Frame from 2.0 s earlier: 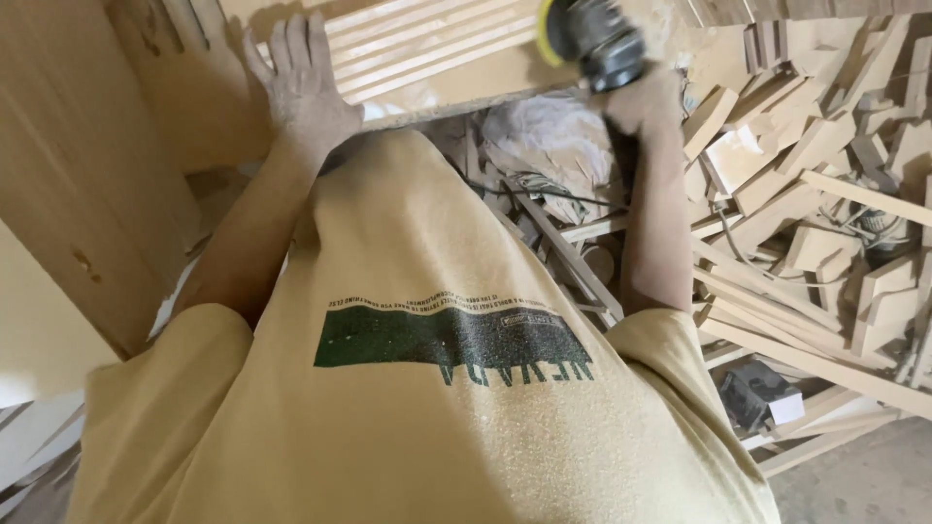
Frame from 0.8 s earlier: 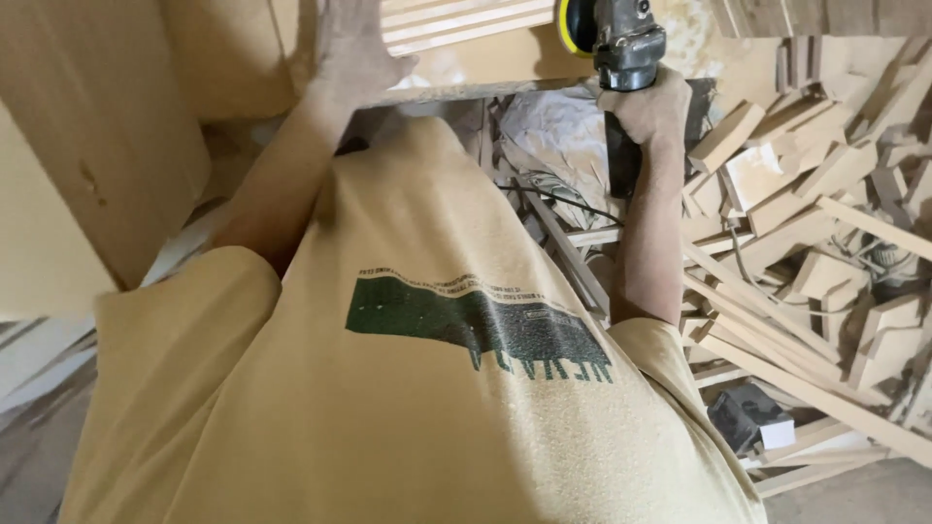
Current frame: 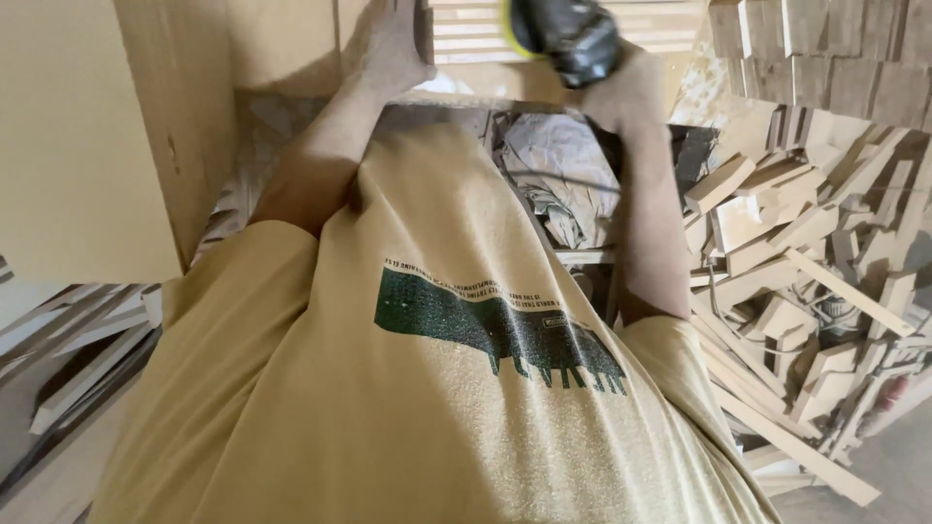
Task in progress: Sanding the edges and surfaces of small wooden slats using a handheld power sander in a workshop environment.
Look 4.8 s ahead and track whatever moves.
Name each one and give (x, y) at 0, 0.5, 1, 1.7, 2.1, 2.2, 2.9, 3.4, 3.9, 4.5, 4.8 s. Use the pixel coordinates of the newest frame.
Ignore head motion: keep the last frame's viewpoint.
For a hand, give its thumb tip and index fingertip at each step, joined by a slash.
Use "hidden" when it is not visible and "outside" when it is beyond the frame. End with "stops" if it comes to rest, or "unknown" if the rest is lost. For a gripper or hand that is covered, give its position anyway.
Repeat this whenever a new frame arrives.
black power sander with yellow disc: (582, 47) (537, 34) (497, 74) (561, 105) (691, 64) (607, 57) (700, 143) (673, 251) (658, 257) (654, 221) (650, 200)
stack of pale wooden slats: (502, 29) (583, 18) (560, 27) (550, 26) (541, 18) (522, 21) (573, 12) outside (555, 2) (550, 17) (537, 25)
left hand: (430, 64)/(418, 5) (430, 71)/outside (429, 56)/(414, 0) (438, 62)/outside (442, 65)/outside (447, 56)/outside (485, 68)/outside (650, 41)/outside unknown
right hand: (572, 91)/(582, 55) (528, 75)/(550, 38) (521, 124)/(524, 72) (563, 146)/(580, 107) (673, 120)/(676, 81) (580, 88)/(606, 44) (687, 149)/(689, 140) (667, 247)/(672, 235) (658, 253)/(659, 243) (639, 227)/(643, 213) (627, 203)/(634, 196)

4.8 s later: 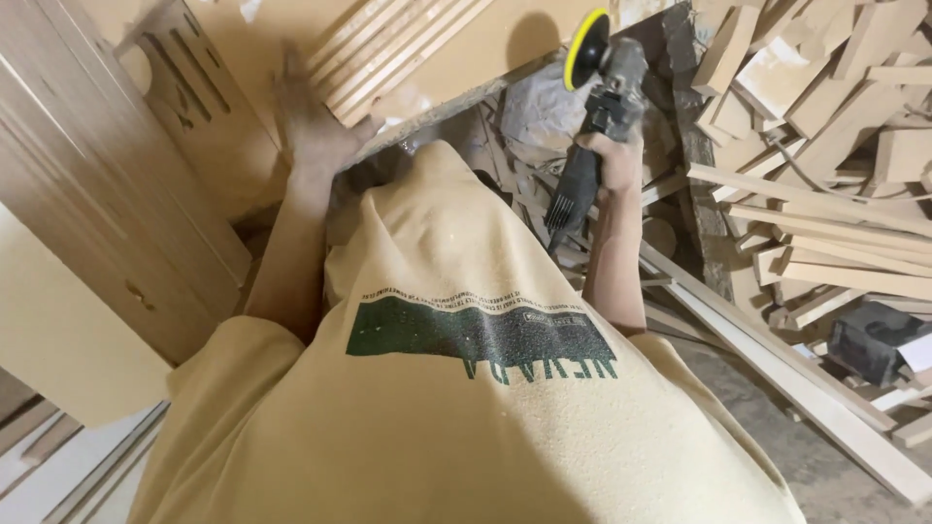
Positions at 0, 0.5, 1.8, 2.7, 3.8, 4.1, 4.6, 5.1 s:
black power sander with yellow disc: (604, 124) (557, 51) (465, 18) outside outside (603, 6) (528, 25) (463, 22)
stack of pale wooden slats: (400, 41) (397, 53) (395, 60) (398, 43) (414, 25) (421, 22) (416, 50) (403, 51)
left hand: (379, 113)/(293, 42) (367, 125)/(315, 50) (367, 129)/(321, 59) (385, 122)/(318, 59) (360, 120)/(317, 48) (394, 83)/(347, 5) (383, 109)/(329, 69) (381, 119)/(334, 72)
right hand: (581, 140)/(588, 128) (549, 88)/(562, 71) (477, 55)/(479, 11) (524, 39)/(517, 2) (622, 18)/(619, 7) (590, 47)/(600, 32) (533, 69)/(529, 37) (484, 67)/(468, 34)

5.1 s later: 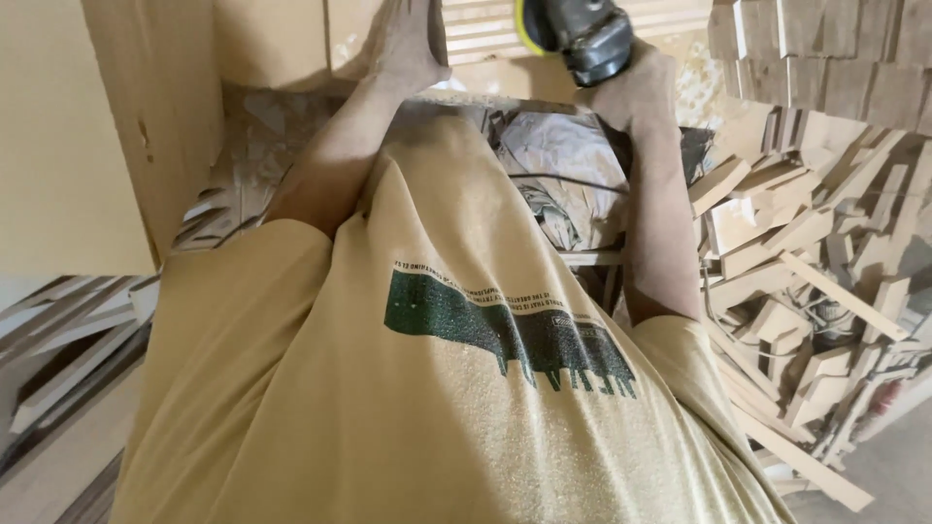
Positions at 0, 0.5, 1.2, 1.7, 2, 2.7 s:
black power sander with yellow disc: (594, 47) (607, 26) (629, 76) (639, 60) (543, 64) (743, 67)
stack of pale wooden slats: (510, 26) (525, 21) (552, 18) (551, 21) (572, 12) (575, 11)
left hand: (448, 73)/outside (456, 66)/outside (453, 70)/outside (449, 68)/outside (451, 61)/outside (465, 59)/outside
right hand: (587, 97)/(589, 59) (599, 82)/(607, 41) (615, 138)/(627, 91) (624, 120)/(631, 74) (552, 115)/(564, 57) (720, 93)/(730, 77)

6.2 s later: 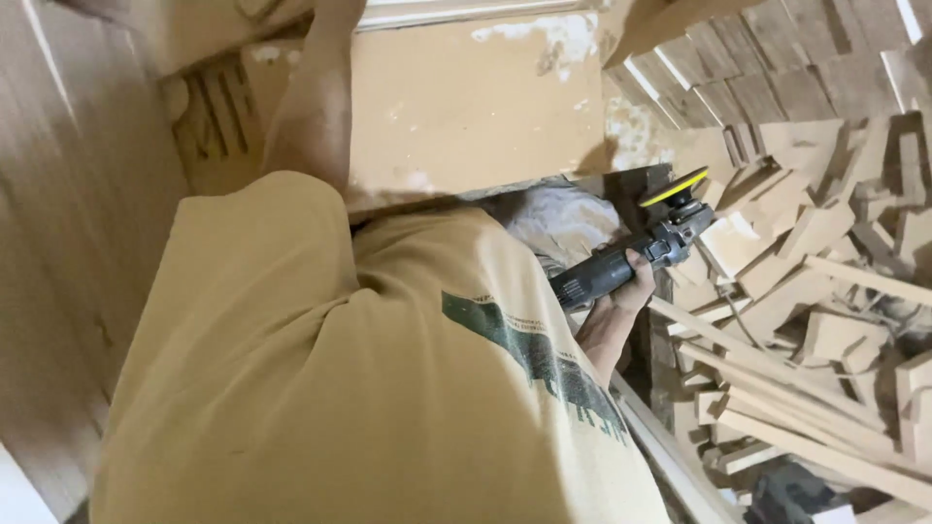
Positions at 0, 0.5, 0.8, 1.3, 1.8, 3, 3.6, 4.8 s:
stack of white-faced wooden slats: hidden outside outside outside (492, 28) (459, 106) (459, 106) (445, 126)

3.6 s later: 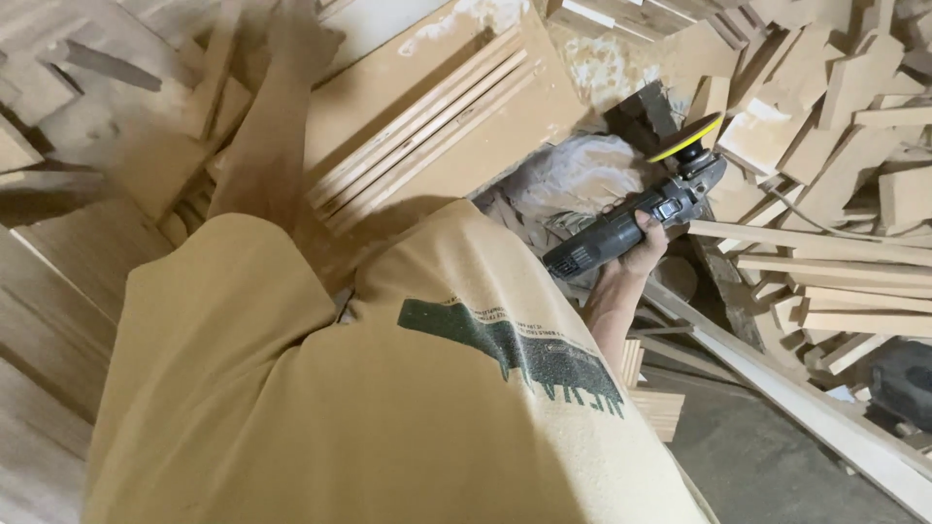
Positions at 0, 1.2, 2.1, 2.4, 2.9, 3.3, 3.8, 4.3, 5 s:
black power sander with yellow disc: (644, 213) (637, 226) (624, 229) (612, 227) (564, 175) (496, 183) (457, 188) (456, 163) (554, 141)
stack of white-faced wooden slats: (422, 128) (420, 154) (422, 138) (408, 157) (408, 166) (402, 176) (393, 186) (396, 181) (414, 167)
left hand: (335, 36)/(316, 9) (330, 208)/(300, 194) (411, 207)/(381, 142) (369, 241)/(338, 175) (366, 248)/(305, 197) (368, 245)/(315, 200) (365, 249)/(318, 204) (366, 247)/(319, 199) (373, 248)/(319, 196)
right hand: (640, 217)/(635, 201) (634, 229)/(622, 214) (620, 237)/(608, 219) (608, 236)/(598, 221) (561, 212)/(567, 193) (525, 217)/(517, 187) (490, 215)/(478, 179) (488, 196)/(469, 167) (546, 187)/(563, 156)

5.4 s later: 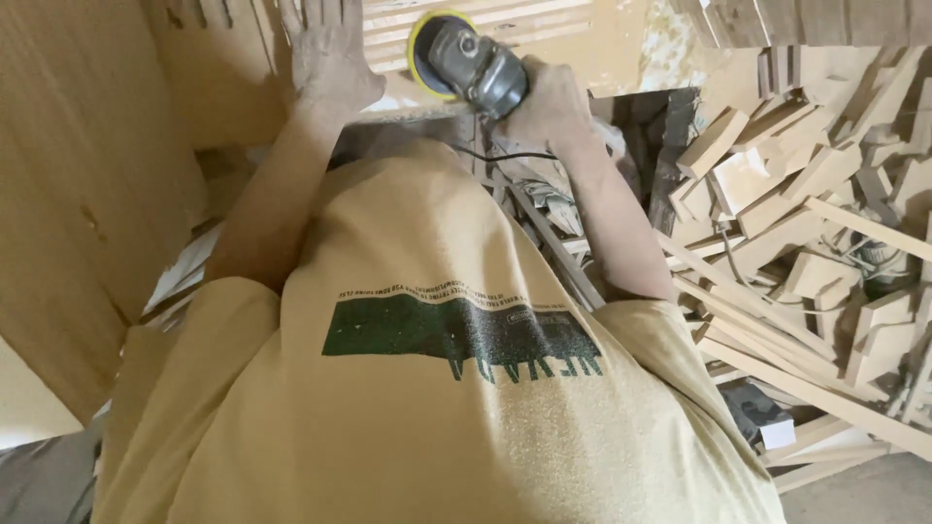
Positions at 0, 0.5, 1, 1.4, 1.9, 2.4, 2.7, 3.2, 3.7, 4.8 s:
black power sander with yellow disc: (485, 76) (537, 74) (619, 78) (618, 19) (636, 42) (633, 63) (600, 67) (442, 81) (440, 63) (478, 37)
stack of white-faced wooden slats: (400, 32) (431, 33) (451, 21) (443, 20) (454, 19) (477, 27) (467, 42) (512, 26) (509, 14) (528, 0)
left hand: (376, 74)/outside (378, 73)/outside (384, 76)/outside (384, 77)/outside (380, 73)/outside (446, 61)/outside (402, 89)/(352, 32) (396, 78)/(371, 51) (416, 83)/(375, 22) (395, 84)/(363, 17)
right hand: (514, 127)/(517, 72) (546, 125)/(556, 92) (606, 123)/(622, 102) (609, 52)/(613, 38) (624, 98)/(640, 64) (593, 102)/(619, 90) (573, 108)/(595, 98) (459, 126)/(465, 72) (459, 116)/(464, 50) (504, 83)/(492, 42)

